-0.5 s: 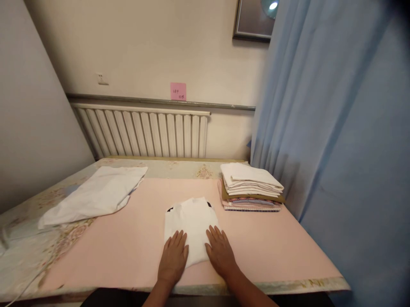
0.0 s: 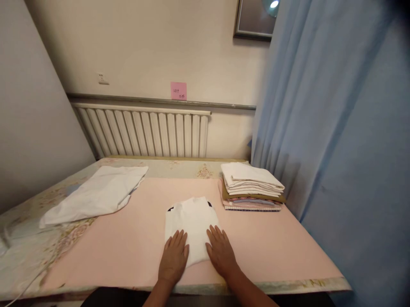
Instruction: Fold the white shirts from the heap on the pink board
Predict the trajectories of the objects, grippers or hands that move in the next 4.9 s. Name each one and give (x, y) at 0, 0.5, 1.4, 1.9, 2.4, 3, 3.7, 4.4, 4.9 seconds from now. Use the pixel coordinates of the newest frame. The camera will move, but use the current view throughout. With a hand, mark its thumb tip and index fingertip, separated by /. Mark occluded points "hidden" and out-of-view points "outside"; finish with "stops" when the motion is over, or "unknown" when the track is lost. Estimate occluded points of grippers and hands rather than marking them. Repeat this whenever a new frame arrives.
left hand: (186, 246)/(187, 234) (187, 245)/(188, 234) (186, 245)/(187, 234) (186, 245)/(187, 233) (187, 245)/(187, 234) (200, 236)/(201, 227) (200, 237)/(202, 226) (196, 241)/(199, 229) (192, 241)/(194, 228)

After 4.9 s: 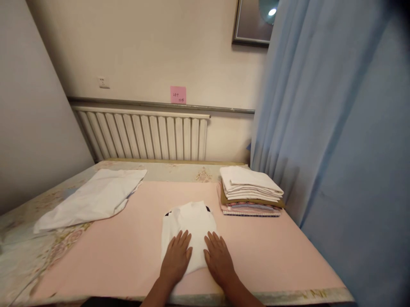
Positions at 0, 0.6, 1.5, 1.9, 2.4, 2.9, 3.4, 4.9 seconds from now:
left hand: (189, 248)/(192, 234) (189, 248)/(191, 235) (189, 248)/(191, 235) (189, 248)/(191, 235) (188, 249)/(191, 235) (187, 250)/(192, 235) (192, 242)/(193, 234) (191, 238)/(191, 227)

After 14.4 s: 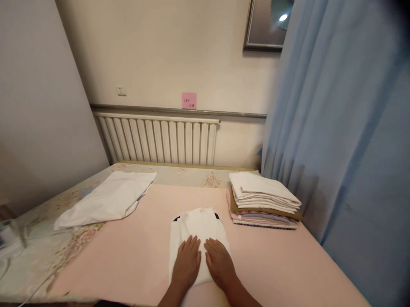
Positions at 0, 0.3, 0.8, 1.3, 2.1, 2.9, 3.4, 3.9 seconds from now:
folded white shirt with black marks: (199, 245) (199, 245) (199, 245) (199, 245) (199, 245) (199, 245) (199, 242) (208, 205)
left hand: (198, 252)/(201, 241) (198, 252)/(201, 240) (198, 252)/(201, 240) (198, 252)/(201, 240) (197, 253)/(201, 239) (175, 254)/(172, 257) (184, 243)/(182, 240) (194, 197)/(192, 188)
right hand: (210, 253)/(204, 246) (210, 254)/(204, 246) (210, 254)/(204, 245) (210, 254)/(204, 245) (207, 252)/(203, 240) (228, 250)/(229, 251) (217, 238)/(218, 237) (228, 196)/(226, 191)

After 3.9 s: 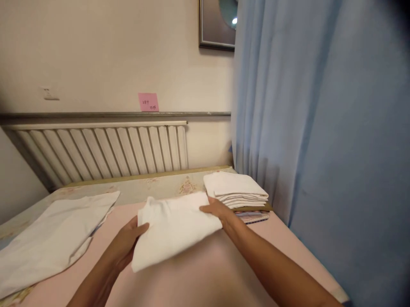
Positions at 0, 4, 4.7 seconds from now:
folded white shirt with black marks: (177, 227) (240, 184) (240, 184)
plain white shirt: (51, 237) (82, 259) (131, 280)
left hand: (153, 227)/(154, 212) (135, 251)/(138, 251) outside

